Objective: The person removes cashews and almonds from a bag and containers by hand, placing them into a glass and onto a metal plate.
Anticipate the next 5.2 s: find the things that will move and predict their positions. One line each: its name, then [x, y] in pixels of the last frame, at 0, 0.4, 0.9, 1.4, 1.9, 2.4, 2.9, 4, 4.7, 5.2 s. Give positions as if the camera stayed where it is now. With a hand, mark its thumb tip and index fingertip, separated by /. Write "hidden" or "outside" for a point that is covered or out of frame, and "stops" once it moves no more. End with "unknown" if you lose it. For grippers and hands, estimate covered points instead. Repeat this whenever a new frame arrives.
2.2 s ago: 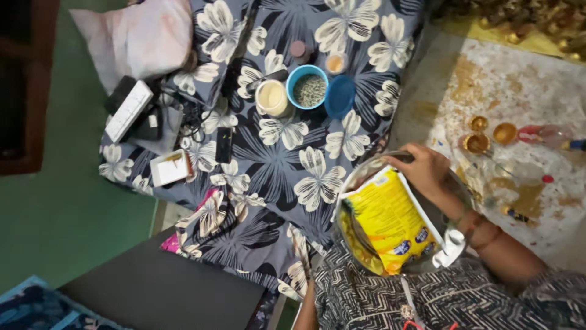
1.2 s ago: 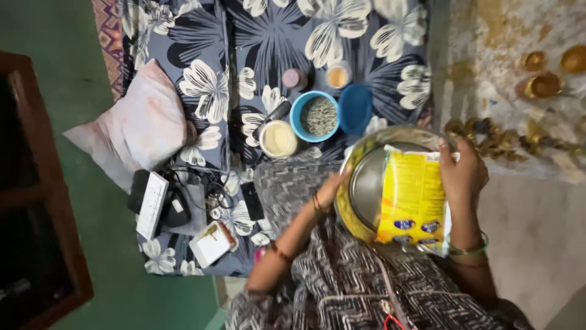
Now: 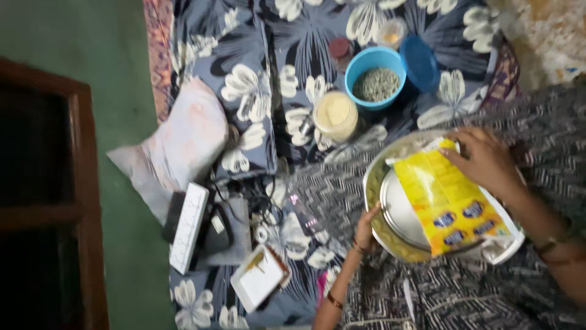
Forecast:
round steel plate: [440, 194] [421, 186] [418, 192] [415, 203] [420, 204] [422, 200] [414, 196] stops
yellow plastic packet: [449, 195] [428, 188] [427, 198] [418, 202] [413, 199] [475, 95] [463, 89] [468, 95] stops
blue plastic lid: [419, 63] [419, 63] [419, 63] [419, 63] [419, 63] [419, 63] [419, 63] [419, 63] [413, 88] [460, 87]
clear jar of cream-coloured grain: [336, 116] [336, 116] [336, 116] [336, 116] [336, 116] [336, 116] [336, 116] [336, 116] [322, 135] [328, 131]
left hand: [376, 204]/[386, 203] [365, 195]/[377, 191] [361, 182]/[352, 180] [372, 161]/[367, 157] [367, 169]/[365, 162] [375, 169]/[367, 161] [509, 263]/[525, 226] [442, 202]/[452, 195] [342, 141]/[318, 128] [346, 146]/[335, 142]
right hand: [443, 154]/[448, 136] [434, 152]/[436, 137] [430, 160]/[435, 144] [416, 184]/[428, 161] [418, 185]/[421, 174] [486, 80]/[485, 82] [469, 79]/[478, 78] [491, 122]/[484, 121] [409, 115]/[419, 88] [475, 91]/[497, 68]

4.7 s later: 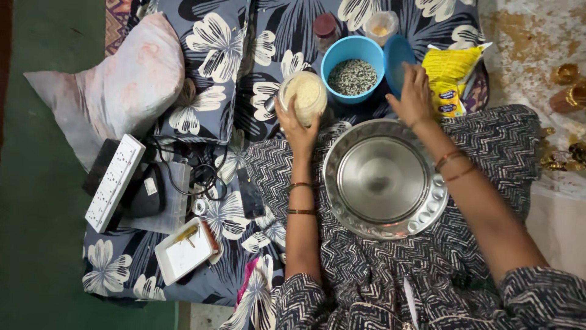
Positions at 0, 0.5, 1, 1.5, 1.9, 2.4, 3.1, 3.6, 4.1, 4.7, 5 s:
blue plastic lid: [399, 64] [433, 72] [397, 48] stops
small clear jar: [326, 34] [326, 34] [322, 26] [323, 27] [349, 126] [394, 213] [414, 231] [410, 249] [384, 211] [346, 213] [349, 202]
maroon jar lid: [324, 25] [324, 25] [321, 16] [326, 18] [364, 111] [402, 204] [419, 222] [416, 247] [388, 206] [405, 175] [403, 178]
bunch of almonds and cashews: hidden hidden hidden hidden hidden hidden hidden hidden hidden [338, 225] [364, 177]
left hand: [318, 114]/[294, 95] [319, 120]/[309, 115] [321, 113]/[305, 97] [322, 113]/[303, 95] [366, 144]/[334, 114] [385, 198]/[377, 157] [399, 210]/[391, 162] [396, 233]/[397, 178] [373, 218]/[361, 161] [354, 201]/[354, 199] [346, 183]/[362, 198]
right hand: [388, 95]/[402, 67] [447, 82]/[469, 62] [327, 33]/[331, 5] [324, 37]/[339, 18] [353, 110]/[367, 89] [373, 194]/[388, 168] [385, 198]/[398, 181] [388, 228]/[385, 209] [376, 218]/[371, 185] [388, 195]/[402, 167] [389, 198]/[404, 172]

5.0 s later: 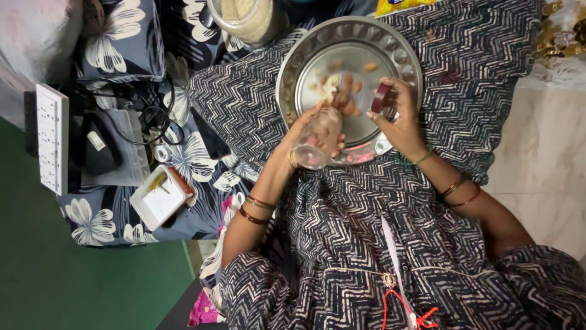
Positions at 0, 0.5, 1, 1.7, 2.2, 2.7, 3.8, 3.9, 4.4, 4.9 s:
small clear jar: [318, 138] [278, 140] [254, 56] [236, 51] [278, 46] [274, 41] [267, 74] [271, 74] [312, 90] [317, 89]
maroon jar lid: [381, 98] [411, 82] [436, 19] outside [434, 3] outside stops
bunch of almonds and cashews: [337, 96] [367, 91] [367, 91] [367, 91] [367, 91] [367, 91] [371, 83] [375, 81] [387, 69] [377, 78]
left hand: [317, 105]/[338, 120] [261, 107]/[304, 116] [222, 42]/[252, 18] [251, 54]/[223, 23] [301, 51]/[268, 20] [299, 44]/[261, 17] [288, 69]/[246, 53] [294, 71]/[252, 53] [334, 101]/[302, 68] [334, 99]/[310, 72]
right hand: [369, 115]/[386, 81] [389, 96]/[421, 64] [420, 32]/[443, 0] outside [428, 12]/outside [413, 41]/[413, 23] [304, 119]/[304, 83] [307, 115]/[312, 77] [347, 92]/[351, 66] [362, 85]/[357, 75]

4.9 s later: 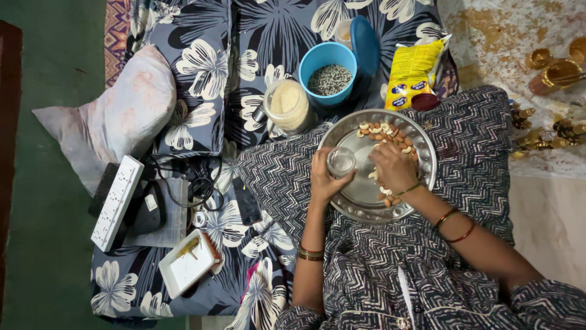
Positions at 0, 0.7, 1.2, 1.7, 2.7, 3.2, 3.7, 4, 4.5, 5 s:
left hand: [354, 171]/[336, 150] [350, 161]/[333, 138] [350, 162]/[333, 137] [356, 167]/[337, 143] stops
right hand: [376, 164]/[372, 157] [368, 145]/[364, 137] [379, 122]/[373, 117] [381, 138]/[381, 135] [363, 128]/[361, 118] [370, 141]/[367, 131] [372, 131]/[373, 126] [351, 163]/[348, 154] [362, 139]/[364, 120] [383, 155]/[383, 147]

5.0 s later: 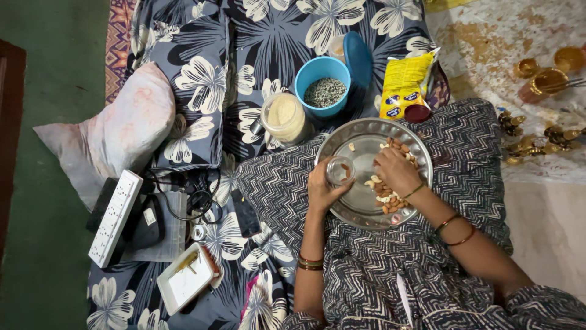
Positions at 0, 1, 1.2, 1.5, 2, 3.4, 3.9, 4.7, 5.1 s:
right hand: [377, 169]/[377, 161] [370, 154]/[369, 142] [380, 151]/[379, 136] [381, 158]/[376, 146] [361, 162]/[358, 154] [377, 165]/[379, 145] [383, 171]/[381, 163] [346, 181]/[346, 174] [346, 177]/[346, 170]

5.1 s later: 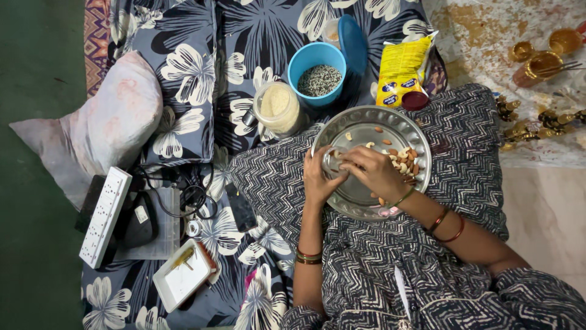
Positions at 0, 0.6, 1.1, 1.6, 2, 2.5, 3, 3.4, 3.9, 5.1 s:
right hand: [344, 167]/[344, 159] [380, 153]/[375, 147] [368, 157]/[355, 151] [367, 156]/[356, 148] [381, 160]/[378, 151] [375, 164]/[373, 154] [382, 156]/[378, 152] [357, 160]/[350, 153] [351, 171]/[334, 162] [359, 164]/[358, 144]

